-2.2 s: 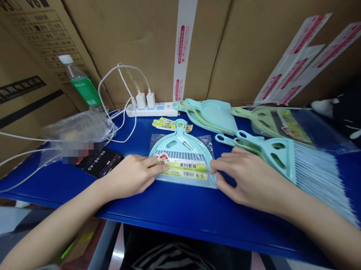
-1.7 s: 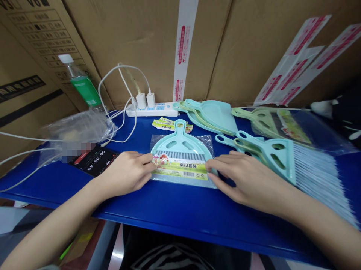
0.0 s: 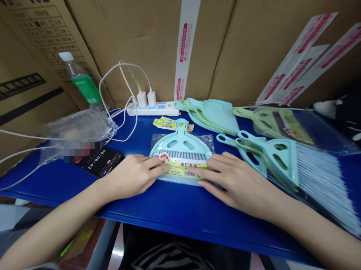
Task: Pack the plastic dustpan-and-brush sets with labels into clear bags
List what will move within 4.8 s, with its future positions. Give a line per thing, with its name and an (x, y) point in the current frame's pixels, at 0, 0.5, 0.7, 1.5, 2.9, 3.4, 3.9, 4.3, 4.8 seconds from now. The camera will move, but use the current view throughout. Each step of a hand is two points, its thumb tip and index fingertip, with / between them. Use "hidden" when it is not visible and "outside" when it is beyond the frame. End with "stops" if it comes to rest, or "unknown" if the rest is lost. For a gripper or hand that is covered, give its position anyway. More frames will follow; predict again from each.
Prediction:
bagged blue dustpan-and-brush set: (182, 155) (181, 154) (182, 154) (182, 156) (187, 149) (195, 150) (193, 163) (195, 168) (200, 169)
left hand: (156, 170)/(167, 168) (155, 171)/(173, 167) (155, 171)/(175, 168) (145, 164)/(157, 167) (159, 174)/(166, 173) (156, 169)/(166, 165) (152, 155)/(156, 144) (155, 159)/(156, 150) (158, 169)/(159, 160)
right hand: (200, 176)/(188, 173) (200, 177)/(190, 174) (195, 179)/(187, 173) (203, 170)/(208, 181) (207, 158)/(208, 160) (212, 149)/(201, 146) (209, 148)/(196, 147) (205, 164)/(199, 152) (207, 155)/(205, 148)

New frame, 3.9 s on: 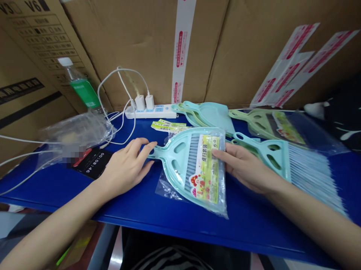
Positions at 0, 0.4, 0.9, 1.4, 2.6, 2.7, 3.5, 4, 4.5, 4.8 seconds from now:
bagged blue dustpan-and-brush set: (191, 165) (193, 169) (198, 171) (205, 184) (197, 170) (195, 166) (264, 98) (272, 107) (279, 116) (283, 120)
left hand: (151, 158)/(155, 146) (153, 162)/(154, 153) (157, 171)/(158, 162) (160, 182)/(161, 173) (155, 170)/(156, 163) (155, 169)/(154, 162) (152, 159)/(158, 143) (153, 161)/(159, 151) (153, 162)/(159, 157) (154, 163)/(160, 160)
right hand: (206, 150)/(194, 149) (202, 166)/(197, 154) (204, 157)/(202, 150) (206, 153)/(207, 161) (203, 158)/(202, 145) (204, 156)/(199, 139) (275, 109)/(279, 85) unknown

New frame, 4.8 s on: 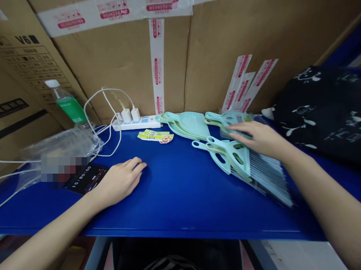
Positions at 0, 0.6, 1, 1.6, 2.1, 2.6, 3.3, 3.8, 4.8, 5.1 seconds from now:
light blue dustpan: (192, 123) (192, 123) (195, 123) (178, 128) (168, 164) (175, 180) (175, 183) stops
light blue hand brush: (245, 157) (245, 157) (244, 156) (248, 157) (238, 152) (196, 163) (172, 178) (174, 181) (171, 183) (171, 182)
left hand: (139, 171)/(146, 168) (172, 151)/(179, 145) (187, 134)/(188, 136) (174, 140)/(172, 143) (159, 181)/(157, 190) (173, 205)/(175, 203) (174, 213)/(180, 209) (158, 189)/(157, 190) (148, 172)/(148, 179) (149, 172)/(148, 179)
right hand: (230, 132)/(224, 130) (214, 149)/(213, 150) (217, 145)/(213, 146) (215, 150)/(207, 151) (209, 153)/(201, 151) (167, 169)/(165, 167) (143, 177)/(142, 174) (159, 190)/(151, 176) (158, 197)/(144, 175) (157, 198)/(144, 176)

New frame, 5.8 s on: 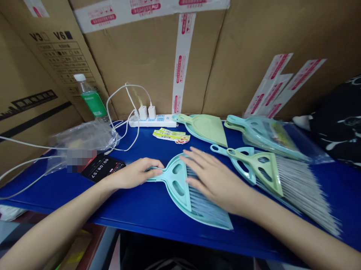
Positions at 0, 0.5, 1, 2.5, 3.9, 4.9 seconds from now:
light blue dustpan: (193, 189) (193, 187) (192, 186) (185, 182) hidden (185, 182)
light blue hand brush: (188, 186) (187, 184) (187, 183) (179, 179) hidden (180, 180)
yellow-green paper label: (174, 137) (174, 137) (174, 137) (171, 136) (198, 181) (200, 181)
pile of green and blue hand brushes: (271, 171) (276, 167) (282, 169) (282, 174) stops
left hand: (167, 172)/(163, 178) (166, 170)/(161, 178) (164, 170)/(161, 178) (155, 166)/(151, 176) unknown
right hand: (184, 178)/(178, 159) (224, 152)/(211, 153) (230, 153)/(215, 156) (188, 139)/(189, 144) (190, 199)/(184, 163) (201, 208)/(187, 170)

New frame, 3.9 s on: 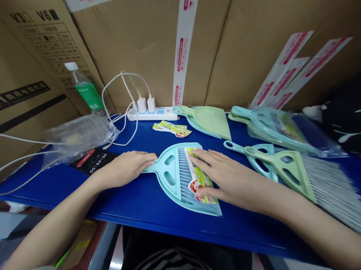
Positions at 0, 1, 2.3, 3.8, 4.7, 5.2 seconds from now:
light blue dustpan: hidden (186, 177) (186, 178) (197, 189) (196, 193) (199, 192)
light blue hand brush: hidden (181, 175) (180, 175) (190, 186) (190, 188) (194, 186)
yellow-green paper label: (200, 177) (202, 176) (193, 177) (210, 192) (210, 197) (220, 200)
clear plastic bag: hidden hidden (83, 134) (83, 134) (78, 136) (114, 141)
right hand: (191, 194)/(185, 157) (203, 203)/(188, 165) (191, 197)/(186, 185) (203, 150)/(195, 149) (197, 154)/(197, 160) (202, 163)/(210, 165)

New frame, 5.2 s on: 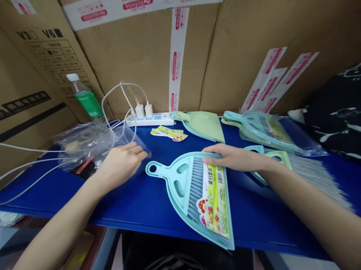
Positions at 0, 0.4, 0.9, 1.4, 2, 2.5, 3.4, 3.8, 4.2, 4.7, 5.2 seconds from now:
light blue dustpan: (197, 194) (214, 198) (215, 179) (214, 184) (215, 185) (218, 185) (197, 189) (191, 188) (190, 186) stops
light blue hand brush: (191, 187) (205, 193) (207, 173) (205, 179) (206, 181) (209, 180) (188, 182) (183, 180) stops
yellow-green paper label: (214, 198) (232, 202) (233, 183) (227, 186) (227, 188) (232, 188) (210, 192) (202, 189) (200, 188) (195, 185) (197, 186)
clear plastic bag: (116, 146) (130, 150) (145, 167) (145, 172) (144, 172) (142, 163) (152, 172) (161, 171) (159, 176) stops
left hand: (139, 157)/(143, 160) (152, 171)/(154, 177) (161, 201)/(165, 202) (155, 177)/(155, 173) (158, 177)/(164, 165) (153, 168)/(161, 155) (165, 176)/(171, 170) (159, 164)/(164, 160) (135, 154)/(144, 150) (144, 153)/(146, 149) (147, 154)/(144, 150)
right hand: (198, 165)/(206, 167) (206, 163)/(209, 165) (213, 150)/(216, 153) (208, 155)/(210, 158) (210, 156)/(212, 159) (211, 154)/(213, 158) (198, 160)/(199, 159) (194, 157)/(189, 155) (195, 156)/(190, 155) (194, 154)/(195, 153) (192, 149)/(195, 155)

